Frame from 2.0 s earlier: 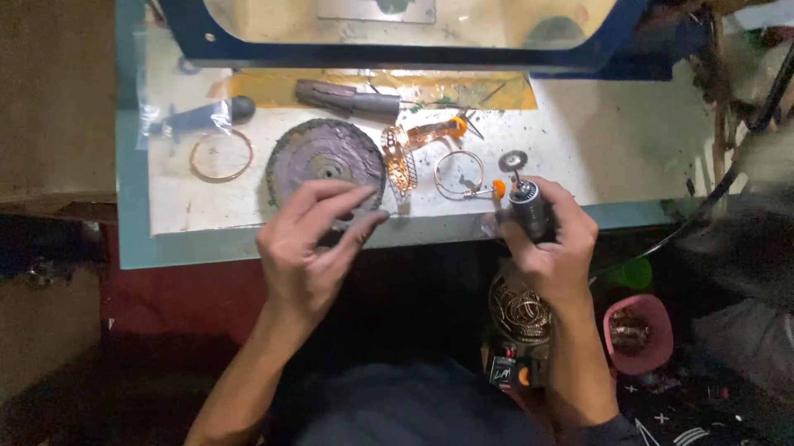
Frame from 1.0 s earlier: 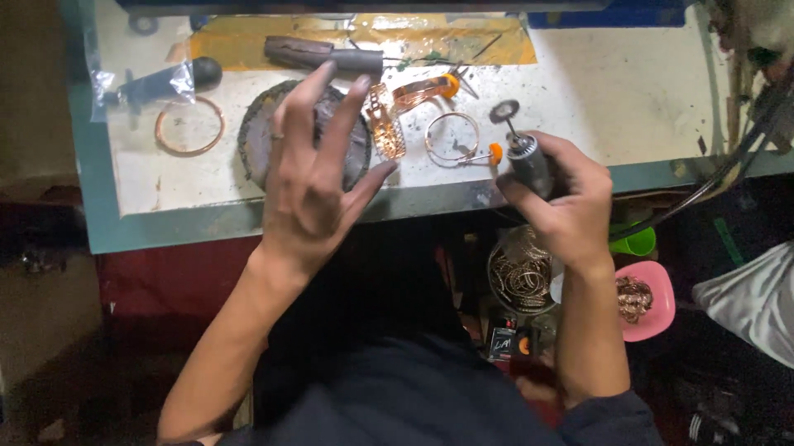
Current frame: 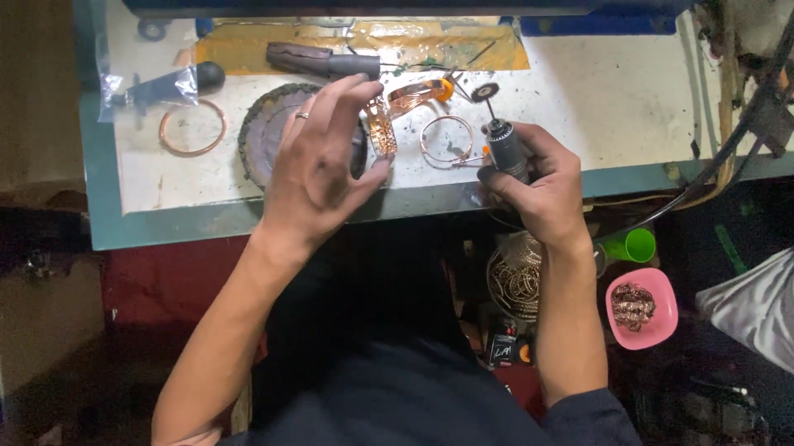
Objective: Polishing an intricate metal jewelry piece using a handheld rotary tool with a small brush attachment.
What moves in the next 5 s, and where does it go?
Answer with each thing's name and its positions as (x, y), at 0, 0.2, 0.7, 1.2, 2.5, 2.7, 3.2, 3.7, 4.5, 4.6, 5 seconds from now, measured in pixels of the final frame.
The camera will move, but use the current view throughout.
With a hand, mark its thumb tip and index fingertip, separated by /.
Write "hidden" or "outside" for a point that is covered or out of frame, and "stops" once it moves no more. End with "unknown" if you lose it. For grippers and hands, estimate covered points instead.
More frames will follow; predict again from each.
handheld rotary tool with brush wheel: (506, 151) (507, 152) (516, 148) (524, 150) (519, 154) (518, 151) (513, 149) (500, 151) (478, 106) (496, 107) (496, 110)
wide gold filigree bangle: (380, 125) (380, 123) (373, 125) (371, 123) (372, 117) (371, 123) (337, 134) (306, 155) (351, 106) (360, 104) (361, 93)
round dark gray work pad: (292, 139) (292, 139) (292, 139) (292, 139) (292, 139) (292, 139) (292, 139) (292, 139) (363, 124) stops
copper band bangle: (416, 95) (416, 95) (416, 95) (416, 95) (416, 95) (416, 95) (416, 95) (416, 95) (465, 73) (473, 68) (472, 53)
thin silvery wire bangle: (445, 141) (445, 141) (445, 141) (445, 141) (445, 141) (445, 141) (445, 141) (445, 141) (469, 89) (478, 92) hidden
small orange-capped metal pin tool: (444, 89) (444, 89) (444, 89) (444, 89) (444, 89) (444, 89) (444, 89) (444, 89) (456, 64) (455, 68) (469, 66)
left hand: (398, 155)/(375, 88) (394, 153)/(374, 85) (383, 152)/(372, 91) (384, 157)/(371, 91) (392, 167)/(373, 94) (393, 169)/(373, 91) (374, 169)/(337, 83) (355, 194)/(308, 115) (394, 158)/(367, 67) (395, 159)/(377, 67) (379, 160)/(391, 65)
right hand: (483, 171)/(492, 131) (482, 171)/(493, 131) (490, 171)/(499, 131) (496, 169)/(506, 132) (490, 175)/(503, 135) (491, 171)/(504, 129) (487, 164)/(498, 132) (467, 164)/(480, 133) (486, 126)/(483, 91) (506, 126)/(503, 92) (488, 127)/(496, 96)

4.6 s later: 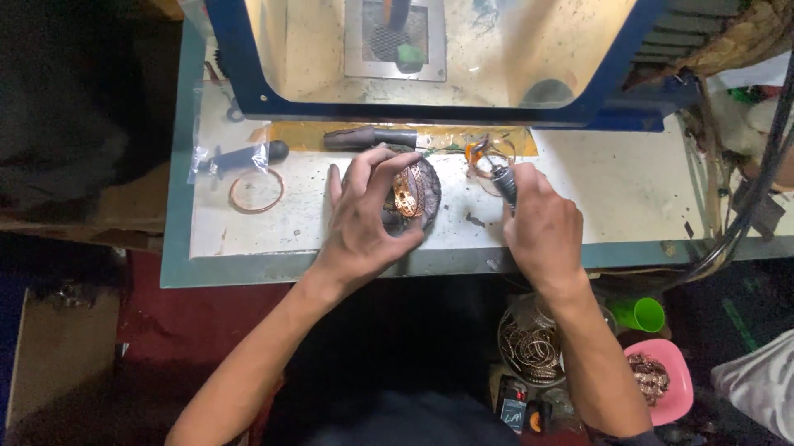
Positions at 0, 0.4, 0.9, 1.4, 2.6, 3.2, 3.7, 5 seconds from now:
handheld rotary tool with brush wheel: (507, 186) (507, 190) (527, 178) (566, 198) (566, 224) (599, 228) (598, 228) (574, 228)
wide gold filigree bangle: (407, 191) (411, 185) (418, 189) (438, 182) (438, 182) (438, 182) (438, 182) (455, 189)
round dark gray work pad: (399, 196) (401, 196) (394, 192) (391, 193) (422, 186) stops
thin plain copper bangle: (256, 190) (256, 190) (256, 190) (256, 190) (259, 190) (517, 200) (574, 186) (574, 186)
copper band bangle: (489, 154) (489, 145) (518, 159) (565, 156) (574, 151) stops
small orange-capped metal pin tool: (474, 152) (486, 155) (510, 155) (556, 156) (566, 151) stops
left hand: (421, 225)/(413, 154) (407, 225)/(425, 153) (417, 224)/(433, 173) (419, 235)/(410, 166) (281, 213)/(261, 193) (505, 216)/(503, 222) (390, 80)/(418, 51) (441, 223)/(464, 169)
right hand: (516, 202)/(513, 175) (501, 203)/(508, 180) (526, 201)/(534, 183) (550, 209)/(569, 186) (548, 226)/(572, 208) (567, 228)/(576, 219) (567, 229)/(568, 219) (539, 225)/(559, 214)

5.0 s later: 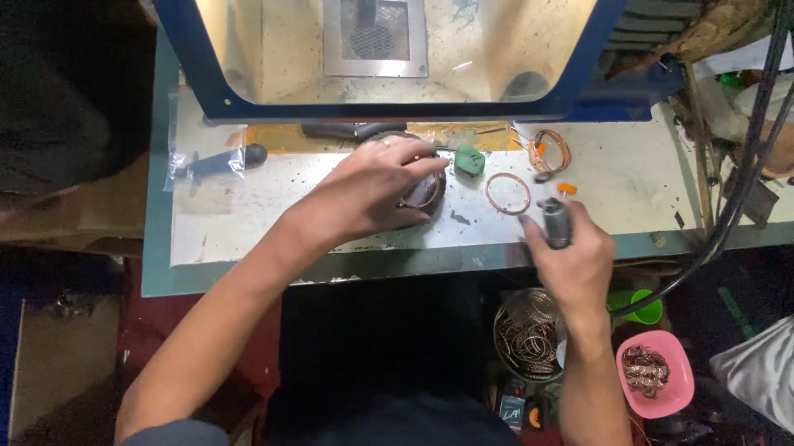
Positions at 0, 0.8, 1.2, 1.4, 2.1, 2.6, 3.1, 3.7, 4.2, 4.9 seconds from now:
handheld rotary tool with brush wheel: (557, 223) (501, 196) (492, 200) (488, 200) (505, 199) (497, 214) (496, 214) (504, 212) (505, 213) (521, 216)
wide gold filigree bangle: (422, 188) (400, 156) (397, 164) (399, 164) (408, 170) (408, 171) (391, 172) stops
left hand: (422, 222)/(443, 167) (409, 187)/(420, 131) (412, 197)/(427, 137) (410, 198)/(426, 140) (413, 200)/(429, 144) (412, 204)/(429, 147) (401, 199)/(431, 154) (373, 300)/(374, 301) (376, 291)/(376, 291) (445, 179)/(470, 156)
right hand: (522, 221)/(542, 210) (490, 205)/(512, 181) (485, 205)/(497, 183) (483, 203)/(496, 183) (494, 203)/(503, 176) (482, 209)/(490, 191) (483, 210)/(495, 193) (489, 208)/(494, 193) (493, 210)/(496, 195) (518, 210)/(507, 199)

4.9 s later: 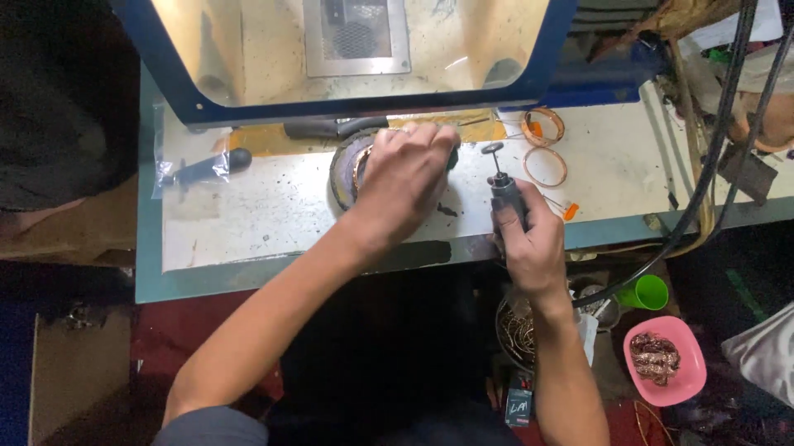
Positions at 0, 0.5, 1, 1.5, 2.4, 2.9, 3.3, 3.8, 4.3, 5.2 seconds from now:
handheld rotary tool with brush wheel: (506, 202) (506, 199) (500, 196) (474, 201) (451, 188) (452, 196) (450, 189) (450, 189) (451, 193) (449, 201)
wide gold filigree bangle: (365, 171) (365, 171) (386, 176) (373, 164) (389, 144) (383, 147) (384, 144) (388, 143) (386, 144) (382, 151)
green polishing compound lump: (452, 156) (447, 143) stops
left hand: (429, 170)/(452, 146) (428, 161)/(446, 117) (389, 204)/(402, 159) (397, 183)/(412, 136) (400, 171)/(431, 130) (397, 175)/(429, 133) (400, 173)/(432, 131) (400, 172)/(430, 129) (398, 173)/(428, 130) (392, 184)/(424, 134)
right hand: (502, 196)/(492, 187) (500, 195)/(490, 187) (489, 194)/(490, 179) (464, 203)/(471, 185) (444, 197)/(453, 166) (444, 202)/(449, 170) (447, 198)/(455, 167) (445, 197)/(454, 167) (446, 205)/(449, 169) (446, 212)/(450, 180)

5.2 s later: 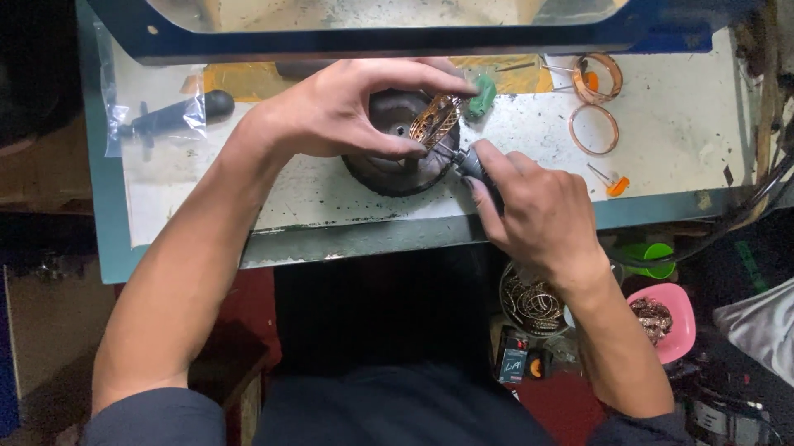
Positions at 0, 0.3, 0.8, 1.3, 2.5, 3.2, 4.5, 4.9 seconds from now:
handheld rotary tool with brush wheel: (478, 171) (476, 172) (475, 172) (470, 173) (469, 166) (467, 165) (463, 165) (460, 169)
left hand: (417, 153)/(467, 87) (418, 161)/(465, 96) (415, 168)/(447, 107) (416, 170)/(448, 111) (406, 169)/(436, 106) (406, 169)/(440, 105) stops
right hand: (473, 184)/(481, 145) (470, 185)/(476, 145) (469, 185)/(473, 146) (465, 187)/(469, 147) (465, 178)/(474, 142) (465, 178)/(473, 140) (459, 177)/(468, 139) (455, 181)/(465, 144)

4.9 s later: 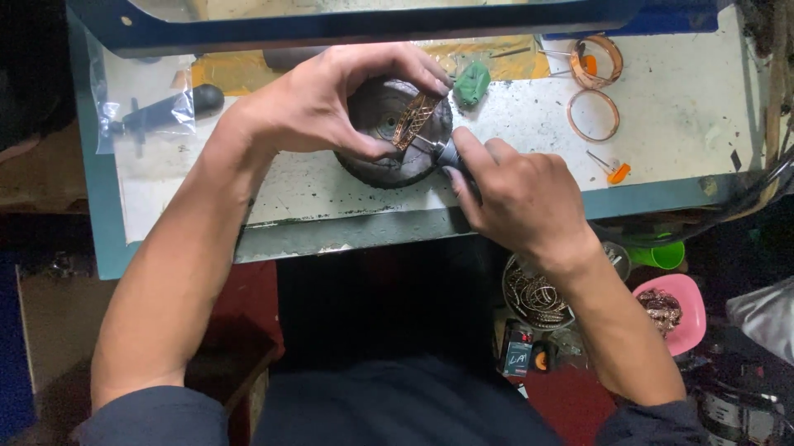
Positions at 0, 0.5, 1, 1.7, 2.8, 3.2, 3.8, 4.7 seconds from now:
handheld rotary tool with brush wheel: (455, 159) (451, 159) (452, 162) (444, 163) (464, 160) (469, 162) (524, 135) (516, 131)
left hand: (394, 158)/(431, 90) (392, 160)/(420, 98) (392, 160)/(412, 107) (391, 160)/(410, 107) (398, 159)/(423, 93) (408, 158)/(418, 96) (402, 121)/(404, 95) (400, 130)/(398, 101)
right hand: (450, 171)/(460, 133) (447, 177)/(458, 133) (450, 181)/(462, 140) (443, 181)/(456, 137) (455, 174)/(470, 143) (467, 173)/(478, 135) (517, 138)/(533, 114) (509, 137)/(526, 106)

